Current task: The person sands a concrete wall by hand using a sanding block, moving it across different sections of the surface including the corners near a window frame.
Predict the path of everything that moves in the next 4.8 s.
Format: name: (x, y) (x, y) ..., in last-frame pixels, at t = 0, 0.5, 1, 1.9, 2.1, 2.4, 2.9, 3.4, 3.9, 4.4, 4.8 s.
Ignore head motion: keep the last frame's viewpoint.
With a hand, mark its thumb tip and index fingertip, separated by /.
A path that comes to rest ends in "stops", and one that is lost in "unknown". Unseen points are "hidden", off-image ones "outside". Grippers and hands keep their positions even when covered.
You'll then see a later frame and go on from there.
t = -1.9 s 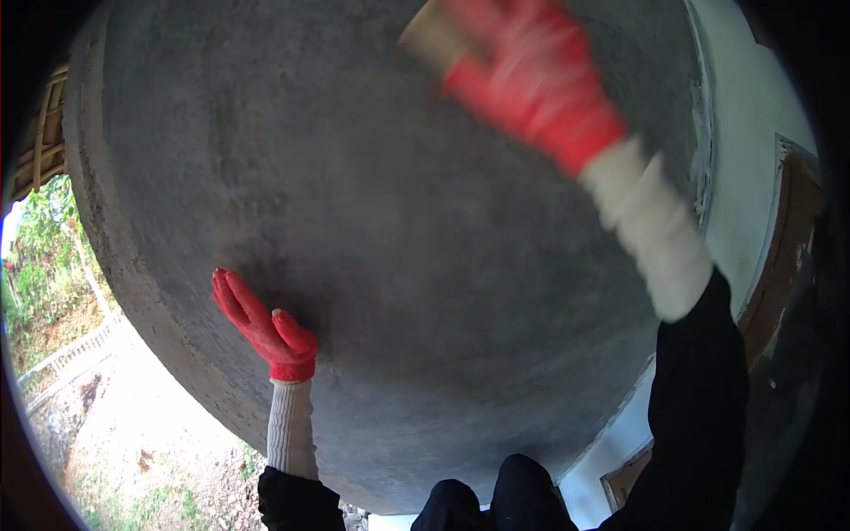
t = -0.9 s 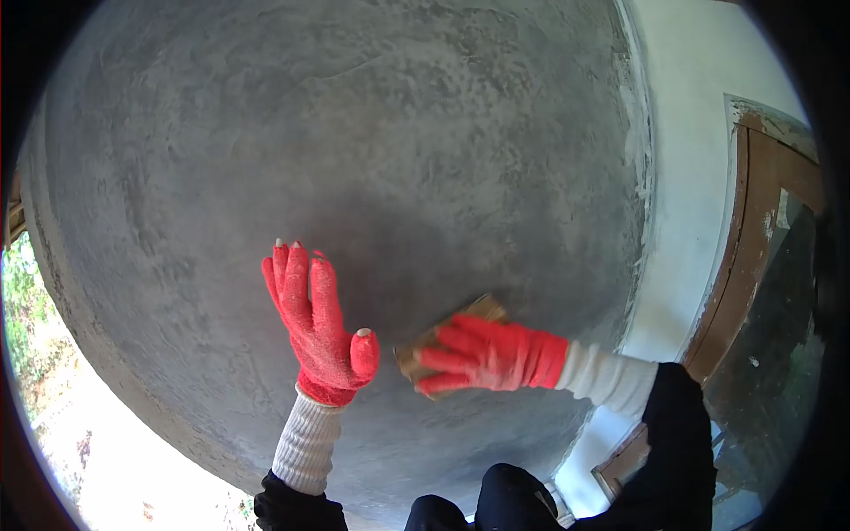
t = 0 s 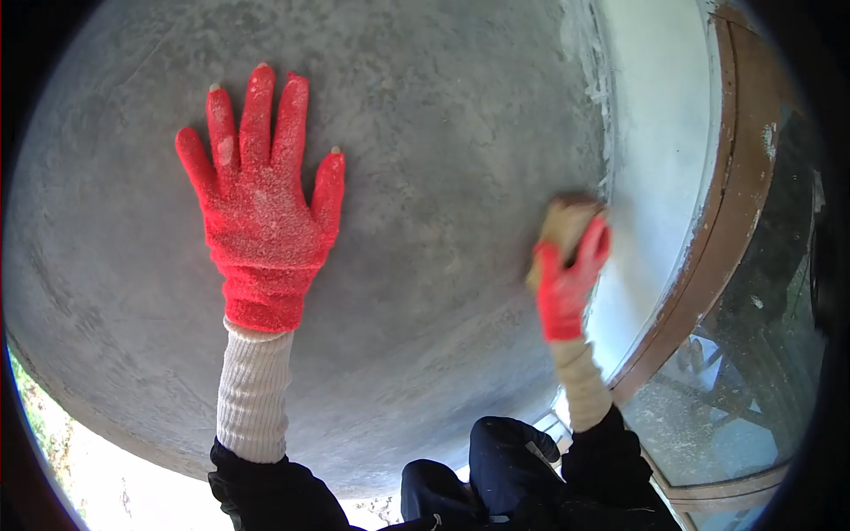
brown sanding block: (563, 242) (562, 252) (558, 29) (426, 389) (526, 297) (455, 349) (521, 320) (555, 311) (548, 324) (484, 365) (462, 385)
left hand: (321, 146)/(294, 76) (324, 151)/(293, 81) (316, 152)/(295, 84) (325, 146)/(318, 82) (307, 149)/(304, 88) (287, 153)/(289, 97) (296, 133)/(293, 91) (300, 133)/(283, 85) (318, 151)/(297, 93) (329, 186)/(304, 109) (341, 182)/(310, 94)
right hand: (523, 253)/(584, 218) (533, 268)/(591, 235) (537, 28)/outside (413, 396)/(421, 383) (500, 315)/(544, 296) (439, 372)/(471, 350) (497, 330)/(548, 308) (534, 313)/(581, 296) (533, 328)/(574, 311) (469, 385)/(499, 361) (453, 398)/(467, 389)

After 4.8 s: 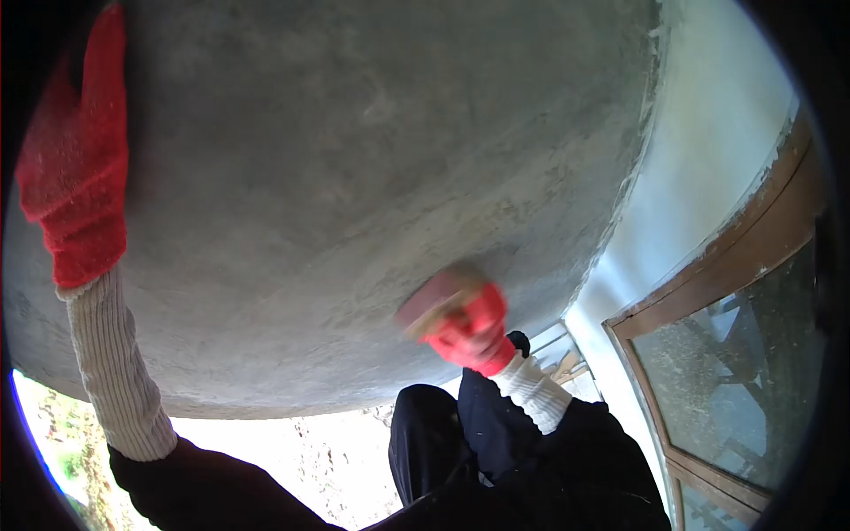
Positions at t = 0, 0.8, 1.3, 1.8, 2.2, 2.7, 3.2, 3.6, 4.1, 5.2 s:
brown sanding block: (445, 304) (560, 238) (506, 269) (456, 319) (558, 237) (585, 214) (618, 182) (541, 212) (446, 298) (566, 204)
right hand: (434, 318)/(448, 313) (525, 259)/(581, 232) (489, 289)/(526, 270) (428, 342)/(439, 322) (508, 261)/(577, 237) (548, 226)/(610, 205) (586, 193)/(643, 176) (495, 248)/(560, 207) (436, 298)/(451, 294) (520, 223)/(578, 185)

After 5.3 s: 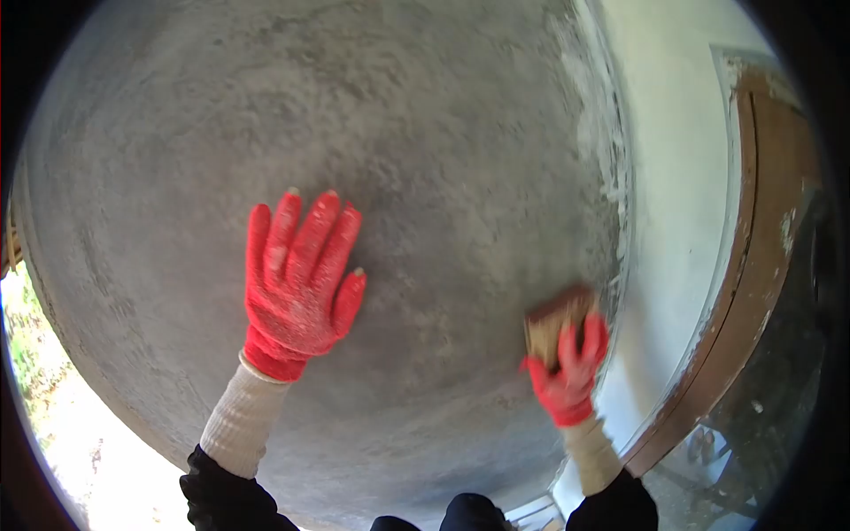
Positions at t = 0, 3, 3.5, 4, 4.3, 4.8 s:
brown sanding block: (560, 327) (93, 358) (222, 450) (289, 488) (147, 410) (151, 416)
left hand: (350, 266)/(348, 207) (142, 526)/(126, 508) outside outside outside outside
right hand: (528, 356)/(562, 321) (112, 377)/(86, 351) (230, 467)/(210, 464) (288, 498)/(271, 496) (174, 436)/(146, 428) (177, 435)/(147, 426)

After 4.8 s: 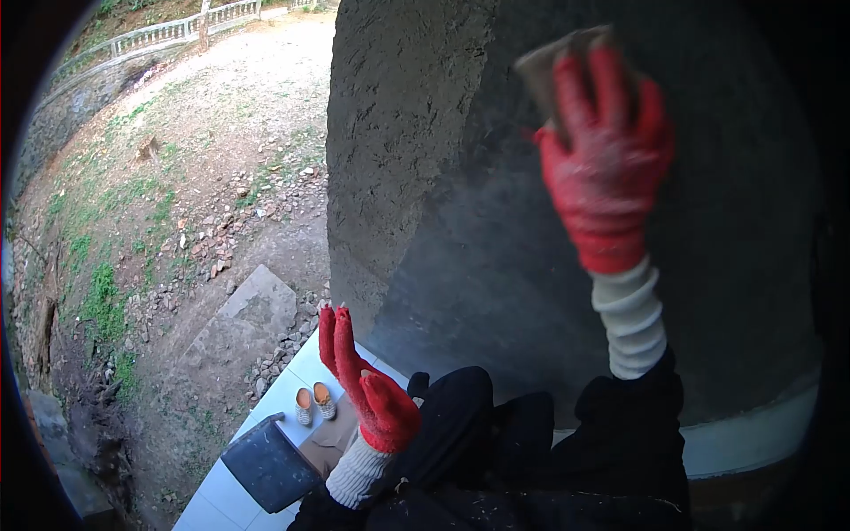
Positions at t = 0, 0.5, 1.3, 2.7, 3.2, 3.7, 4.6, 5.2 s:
brown sanding block: (578, 82) (572, 171) (647, 217) (670, 310) (683, 318) (785, 253) hidden hidden
left hand: (360, 370)/(334, 311) (386, 370)/(359, 313) (461, 382)/(432, 317) (587, 422)/(592, 367) (610, 419)/(623, 370) (615, 414)/(631, 365) (628, 360)/(652, 316) (625, 380)/(647, 322)
right hand: (546, 135)/(553, 77) (563, 215)/(558, 175) (604, 260)/(625, 228) (653, 316)/(671, 295) (674, 321)/(679, 311) (758, 279)/(784, 263) unknown

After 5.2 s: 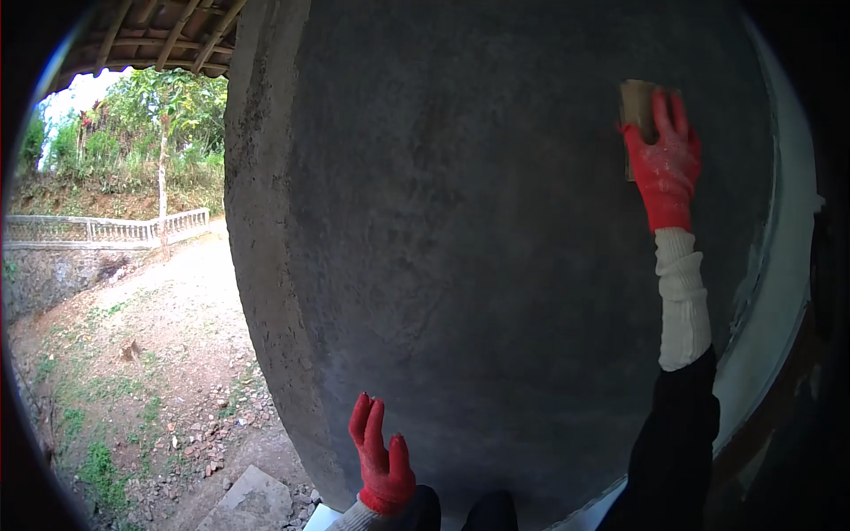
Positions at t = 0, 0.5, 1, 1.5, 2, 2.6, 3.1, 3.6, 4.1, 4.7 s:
brown sanding block: (645, 126) (625, 125) (611, 142) (493, 199) (454, 223) (597, 235) (637, 255) (689, 201) (645, 150) (687, 116)
left hand: (401, 437)/(383, 397) (377, 428)/(358, 389) (407, 418)/(390, 377) (458, 364)/(435, 317) (506, 274)/(459, 230) (599, 256)/(607, 199) (639, 291)/(652, 240) (551, 254)/(559, 215) (524, 262)/(501, 212) (518, 261)/(480, 204)
right hand: (619, 131)/(644, 93) (608, 146)/(629, 104) (603, 173)/(618, 125) (477, 255)/(471, 203) (482, 270)/(471, 237) (633, 361)/(652, 326) (600, 358)/(643, 314) (667, 215)/(712, 179) (634, 180)/(653, 128) (665, 131)/(683, 88)

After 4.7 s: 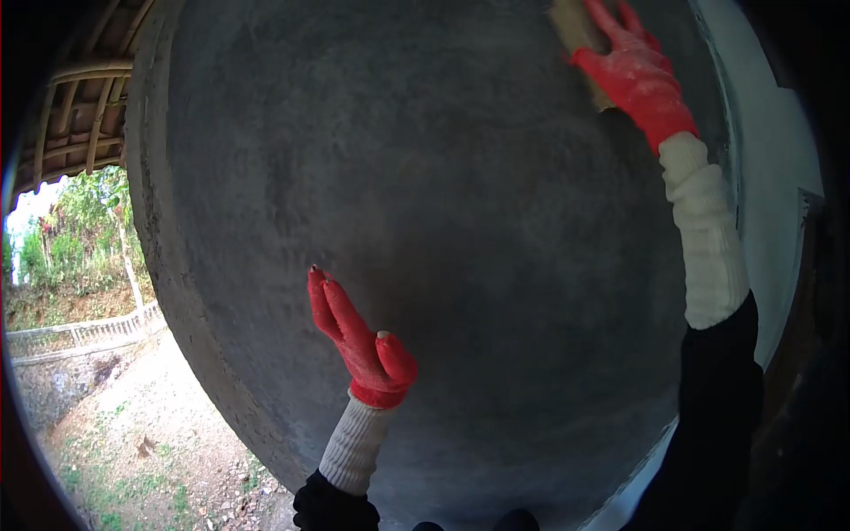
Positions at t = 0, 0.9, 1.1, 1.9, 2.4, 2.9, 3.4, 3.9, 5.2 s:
brown sanding block: (584, 46) (460, 157) (493, 166) (597, 205) (685, 137) (717, 262) (653, 397) (605, 426) (615, 469)
left hand: (391, 319)/(327, 268) (425, 274)/(357, 224) (446, 252)/(402, 198) (451, 252)/(416, 200) (442, 246)/(411, 195) (441, 232)/(426, 184) (463, 234)/(463, 184) (456, 234)/(466, 189) (481, 268)/(484, 204)
right hand: (560, 77)/(566, 13) (499, 175)/(454, 120) (643, 50)/(660, 7) (625, 252)/(599, 202) (666, 153)/(680, 94) (692, 268)/(729, 235) (616, 404)/(663, 385) (576, 439)/(620, 424) (628, 453)/(637, 466)

